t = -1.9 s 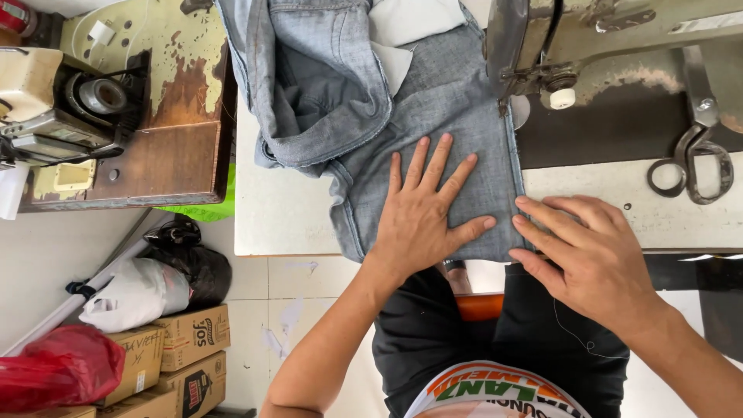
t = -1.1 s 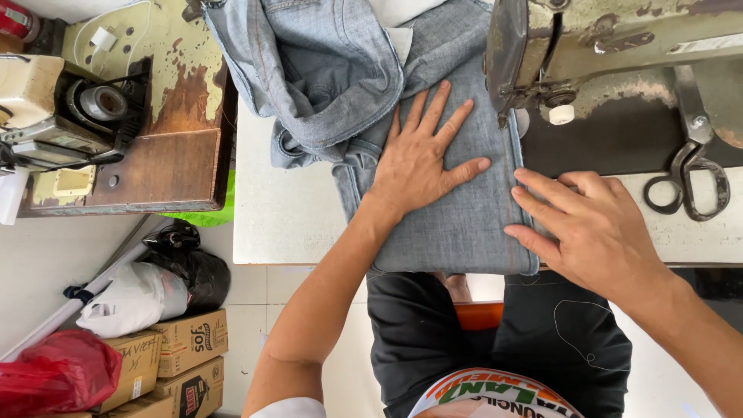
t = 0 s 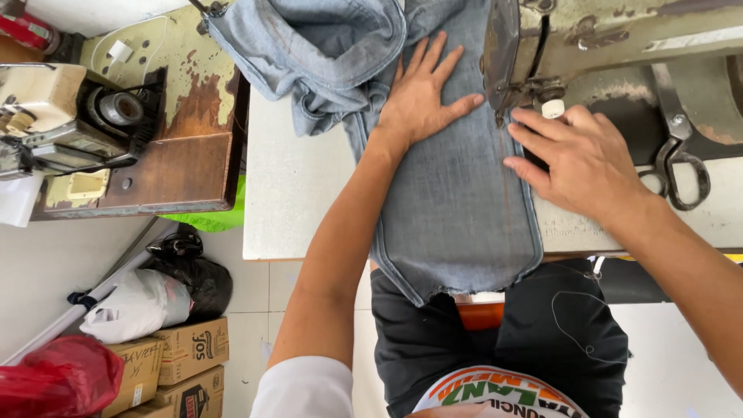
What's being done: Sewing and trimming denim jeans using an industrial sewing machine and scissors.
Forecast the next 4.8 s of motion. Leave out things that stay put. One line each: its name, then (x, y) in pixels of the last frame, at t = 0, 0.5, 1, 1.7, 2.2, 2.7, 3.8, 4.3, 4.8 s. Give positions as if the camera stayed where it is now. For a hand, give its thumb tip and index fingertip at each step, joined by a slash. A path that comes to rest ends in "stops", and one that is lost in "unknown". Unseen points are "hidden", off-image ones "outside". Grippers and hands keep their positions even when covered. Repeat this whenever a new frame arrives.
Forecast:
light blue denim jeans: (406, 104) (408, 131) (411, 125) (413, 117) (407, 89) (384, 83) (376, 114) (387, 101) (390, 108)
left hand: (476, 100)/(460, 48) (372, 246)/(388, 211) (470, 220)/(456, 167) (464, 156)/(450, 105) (461, 137)/(447, 89) (491, 44)/outside (389, 201)/(383, 168) (393, 69)/(387, 81) (383, 128)/(362, 95)
right hand: (509, 162)/(513, 129) (530, 274)/(526, 234) (523, 251)/(527, 213) (516, 192)/(523, 148) (521, 182)/(524, 136) (522, 240)/(511, 203) (531, 244)/(513, 206) (526, 247)/(515, 211) (531, 262)/(526, 233)

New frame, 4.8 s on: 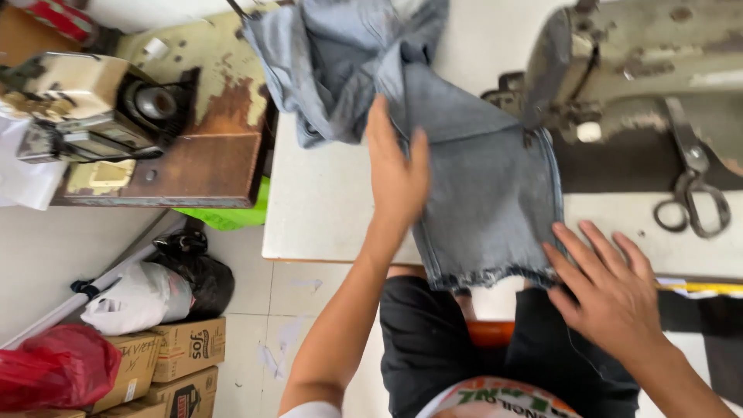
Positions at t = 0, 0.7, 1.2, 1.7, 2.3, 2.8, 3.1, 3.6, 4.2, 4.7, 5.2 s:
light blue denim jeans: (424, 122) (439, 158) (431, 135) (433, 110) (437, 126) (435, 128) (436, 126) (436, 130) (434, 126) (436, 133) (433, 117)
left hand: (415, 141)/(397, 107) (428, 282)/(437, 266) (540, 240)/(530, 181) (535, 225)/(534, 176) (529, 246)/(527, 239) (529, 237)/(526, 236) (530, 231)/(525, 231) (548, 236)/(539, 232) (558, 238)/(576, 207) (518, 279)/(529, 246) (515, 264)/(525, 224)
right hand: (551, 281)/(548, 252) (573, 277)/(556, 271) (563, 286)/(557, 265) (565, 254)/(561, 233) (578, 253)/(570, 238) (545, 296)/(539, 278) (523, 279)/(533, 247) (520, 280)/(531, 248) (561, 279)/(556, 251) (555, 290)/(547, 242) (543, 272)/(543, 226)

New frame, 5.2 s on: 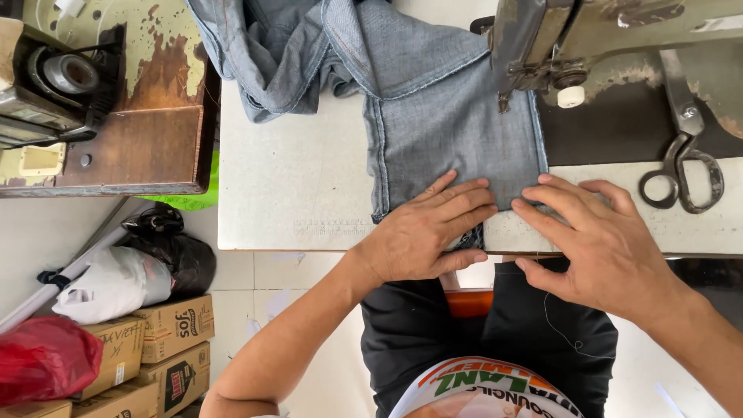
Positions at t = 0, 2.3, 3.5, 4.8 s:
light blue denim jeans: (389, 84) (349, 23) (357, 152) (368, 138)
large metal tailor's scissors: (685, 132) (685, 132) (551, 255) (549, 298)
left hand: (485, 257)/(497, 209) (489, 65)/(477, 65) (459, 268)/(446, 252) (466, 202)/(445, 121)
right hand: (518, 259)/(519, 208) outside (569, 299)/(552, 252) (533, 345)/(559, 356)

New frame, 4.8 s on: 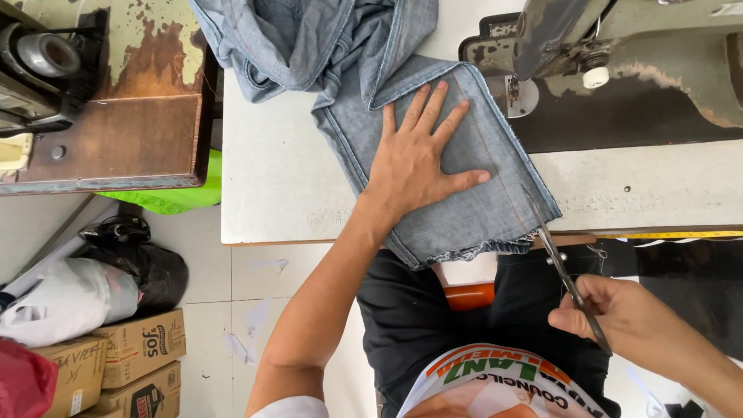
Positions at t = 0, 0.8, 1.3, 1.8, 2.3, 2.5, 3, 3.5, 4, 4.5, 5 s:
light blue denim jeans: (389, 116) (390, 111) (384, 106) (391, 108) (393, 100) (396, 102) (392, 98) (372, 94) (363, 89) (357, 93) (355, 97)
large metal tailor's scissors: (562, 269) (557, 265) (562, 264) (571, 267) (574, 275) (567, 262) (571, 259) (569, 279) (563, 254) (557, 277) (554, 264)
left hand: (487, 177)/(465, 99) (496, 204)/(472, 127) (495, 185)/(471, 133) (489, 193)/(472, 122) (475, 161)/(460, 110) (495, 199)/(484, 136) (482, 116)/(483, 64) (491, 179)/(492, 118) (485, 132)/(497, 81) (489, 176)/(500, 117) (483, 168)/(495, 106)
right hand: (549, 315)/(575, 324) (539, 310)/(583, 326) (543, 304)/(584, 326) (555, 313)/(601, 337) (556, 316)/(601, 341) (541, 304)/(577, 324) (540, 298)/(583, 320) (547, 319)/(592, 340) (540, 294)/(584, 319) (535, 325)/(575, 350) (535, 311)/(575, 336)

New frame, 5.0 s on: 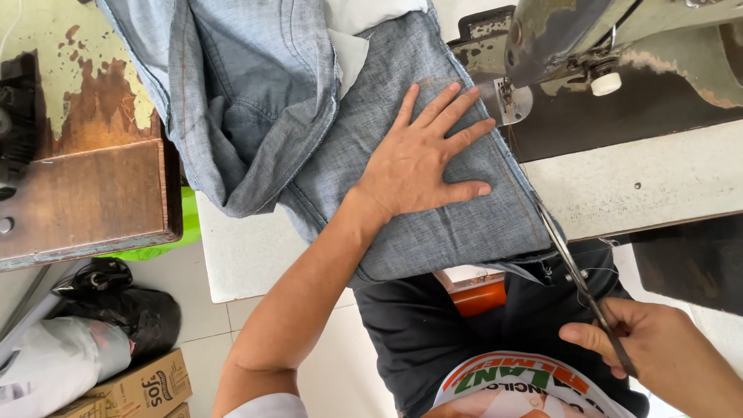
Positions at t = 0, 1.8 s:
light blue denim jeans: (337, 128) (302, 165)
large metal tailor's scissors: (577, 279) (700, 123)
left hand: (491, 191)/(493, 119) (420, 245)/(414, 212)
right hand: (563, 330)/(610, 353) (641, 171)/(638, 158)

